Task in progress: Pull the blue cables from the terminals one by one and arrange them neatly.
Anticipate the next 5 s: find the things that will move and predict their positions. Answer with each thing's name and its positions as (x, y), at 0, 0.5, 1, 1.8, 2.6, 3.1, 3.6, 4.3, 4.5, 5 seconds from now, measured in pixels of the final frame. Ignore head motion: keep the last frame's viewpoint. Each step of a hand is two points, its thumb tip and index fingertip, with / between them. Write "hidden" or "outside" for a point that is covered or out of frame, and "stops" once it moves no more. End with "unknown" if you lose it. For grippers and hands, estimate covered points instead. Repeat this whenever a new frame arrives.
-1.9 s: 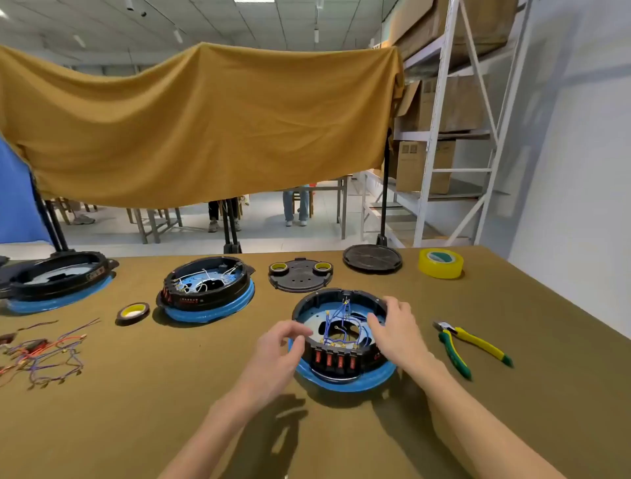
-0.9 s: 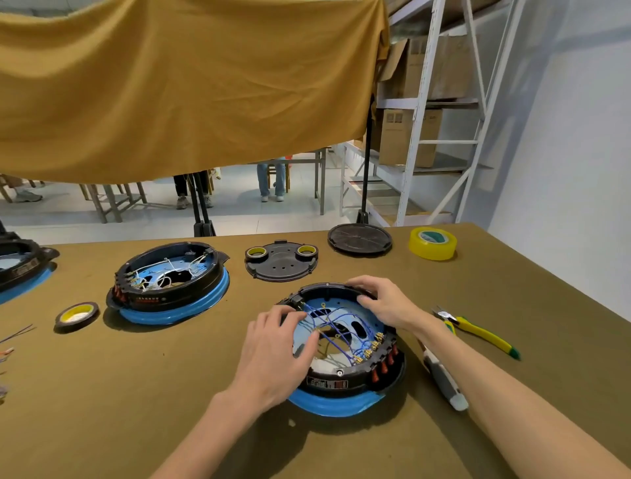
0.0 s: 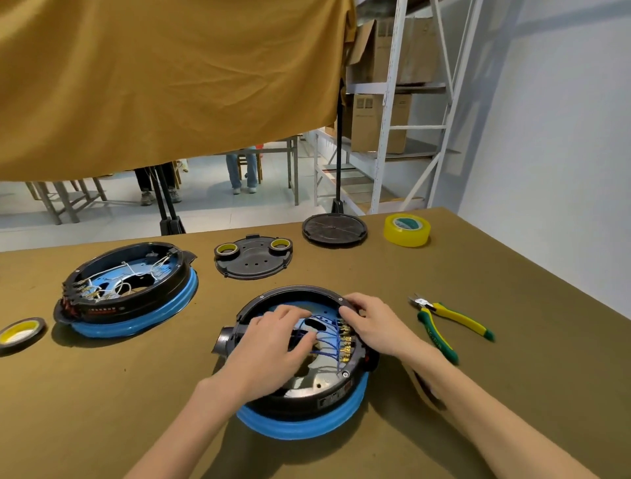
round black and blue appliance base with blue wiring: (299, 359) (290, 365) (295, 376) (332, 387) (335, 378) stops
left hand: (318, 329)/(313, 306) (344, 328)/(341, 323) (295, 302)/(297, 284) (276, 317)/(289, 302) (276, 319)/(294, 301) stops
right hand: (339, 304)/(334, 302) (336, 296)/(324, 294) (327, 298)/(334, 292) (303, 316)/(312, 323) (308, 310)/(312, 320) (310, 311)/(312, 326) (310, 312)/(312, 328) (307, 310)/(317, 325) (295, 324)/(305, 316) (281, 336)/(290, 341)

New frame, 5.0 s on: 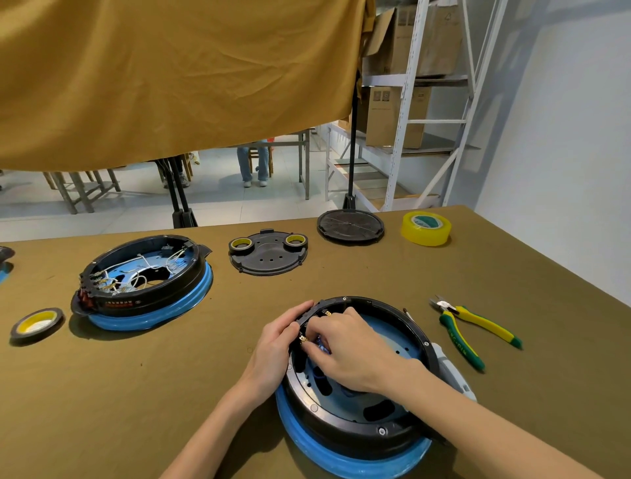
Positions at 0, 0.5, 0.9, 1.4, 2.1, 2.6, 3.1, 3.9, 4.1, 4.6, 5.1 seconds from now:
right hand: (300, 337)/(310, 342) (305, 340)/(312, 347) (309, 342)/(311, 346) (320, 328)/(315, 329) (315, 329)/(322, 343) (317, 330)/(322, 343) (331, 311)/(329, 315) (321, 324)/(327, 329) (322, 323)/(328, 330) (328, 324)/(329, 327) (325, 315)/(339, 327)

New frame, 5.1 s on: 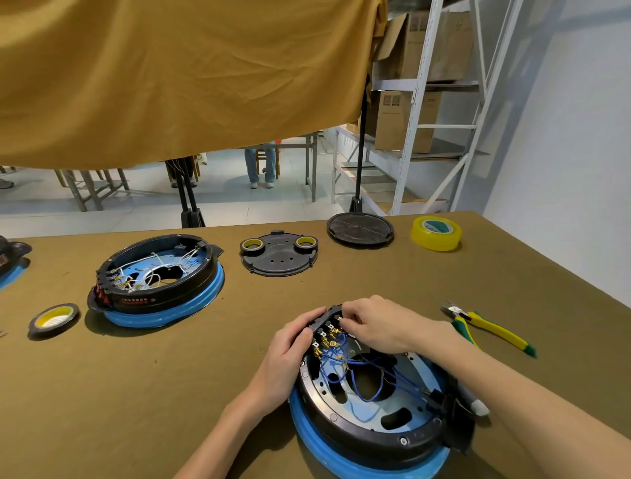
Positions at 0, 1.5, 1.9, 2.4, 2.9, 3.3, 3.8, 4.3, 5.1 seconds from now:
short blue cable with brass connectors: hidden hidden hidden hidden (353, 319) (418, 292) (413, 296) (430, 302) (425, 302)
yellow and green cutting pliers: (485, 329) (485, 329) (485, 329) (485, 329) (485, 329) (485, 329) (485, 329) (493, 339) (499, 330)
right hand: (339, 317)/(352, 330) (346, 314)/(357, 334) (346, 315)/(357, 335) (346, 316)/(358, 336) (358, 294)/(364, 316) (427, 274)/(428, 292) (423, 283)/(424, 302) (453, 317)/(470, 310) (444, 313)/(440, 310)

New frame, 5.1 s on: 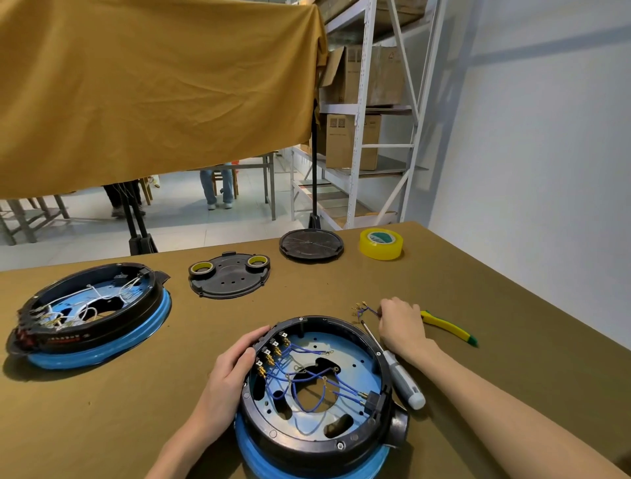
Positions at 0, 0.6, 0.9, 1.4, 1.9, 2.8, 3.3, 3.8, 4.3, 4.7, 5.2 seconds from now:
right hand: (387, 318)/(384, 316) (333, 304)/(324, 307) (285, 342)/(291, 350) (280, 341)/(284, 353) (282, 341)/(286, 357) (272, 349)/(279, 350) (275, 350)/(280, 356) (275, 351)/(280, 356) (276, 349)/(280, 356) (276, 350)/(280, 356) (281, 350)/(286, 357)

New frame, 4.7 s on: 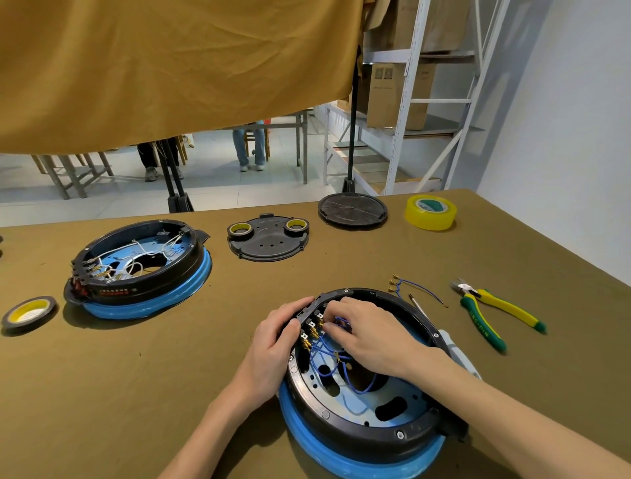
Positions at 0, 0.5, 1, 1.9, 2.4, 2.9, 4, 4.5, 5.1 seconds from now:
right hand: (323, 320)/(326, 327) (327, 321)/(332, 328) (342, 306)/(339, 305) (332, 312)/(345, 328) (332, 317)/(342, 332) (331, 317)/(346, 325) (339, 320)/(347, 334) (344, 317)/(352, 334) (349, 318)/(356, 336)

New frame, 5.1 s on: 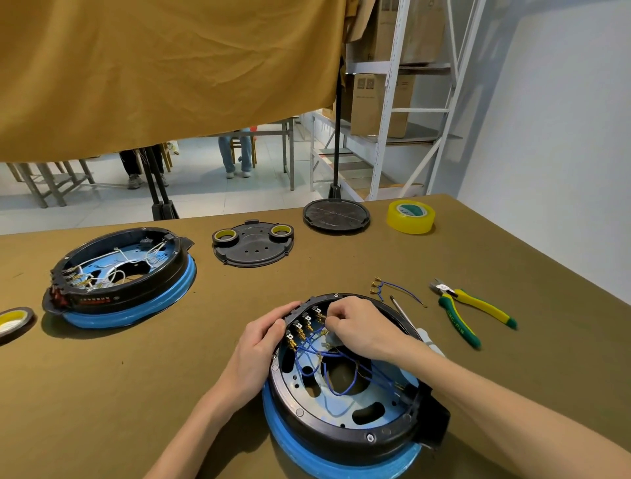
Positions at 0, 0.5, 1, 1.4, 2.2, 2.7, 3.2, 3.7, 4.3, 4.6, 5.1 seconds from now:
round black and blue appliance base with blue wiring: (344, 385) (343, 384) (346, 382) (346, 382) (346, 382) (347, 377) (349, 376) (347, 380) (338, 372) stops
short blue cable with brass connectors: (320, 341) (319, 336) (323, 314) (334, 313) (337, 316) (380, 285) (379, 285) (385, 283) stops
left hand: (285, 316)/(301, 300) (285, 316)/(300, 300) (320, 303)/(319, 294) (313, 304)/(319, 302) (323, 307)/(327, 286) (293, 310)/(306, 297) (287, 311)/(303, 301) (290, 320)/(300, 302) (268, 321)/(275, 298) (272, 330)/(279, 300) (272, 331)/(280, 300)
right hand: (332, 320)/(338, 337) (322, 312)/(334, 332) (320, 293)/(321, 311) (324, 290)/(325, 301) (321, 295)/(319, 307) (375, 267)/(375, 276) (372, 265)/(374, 273) (302, 317)/(314, 318) (283, 335)/(291, 337) (284, 339)/(287, 342) (286, 336)/(288, 342)

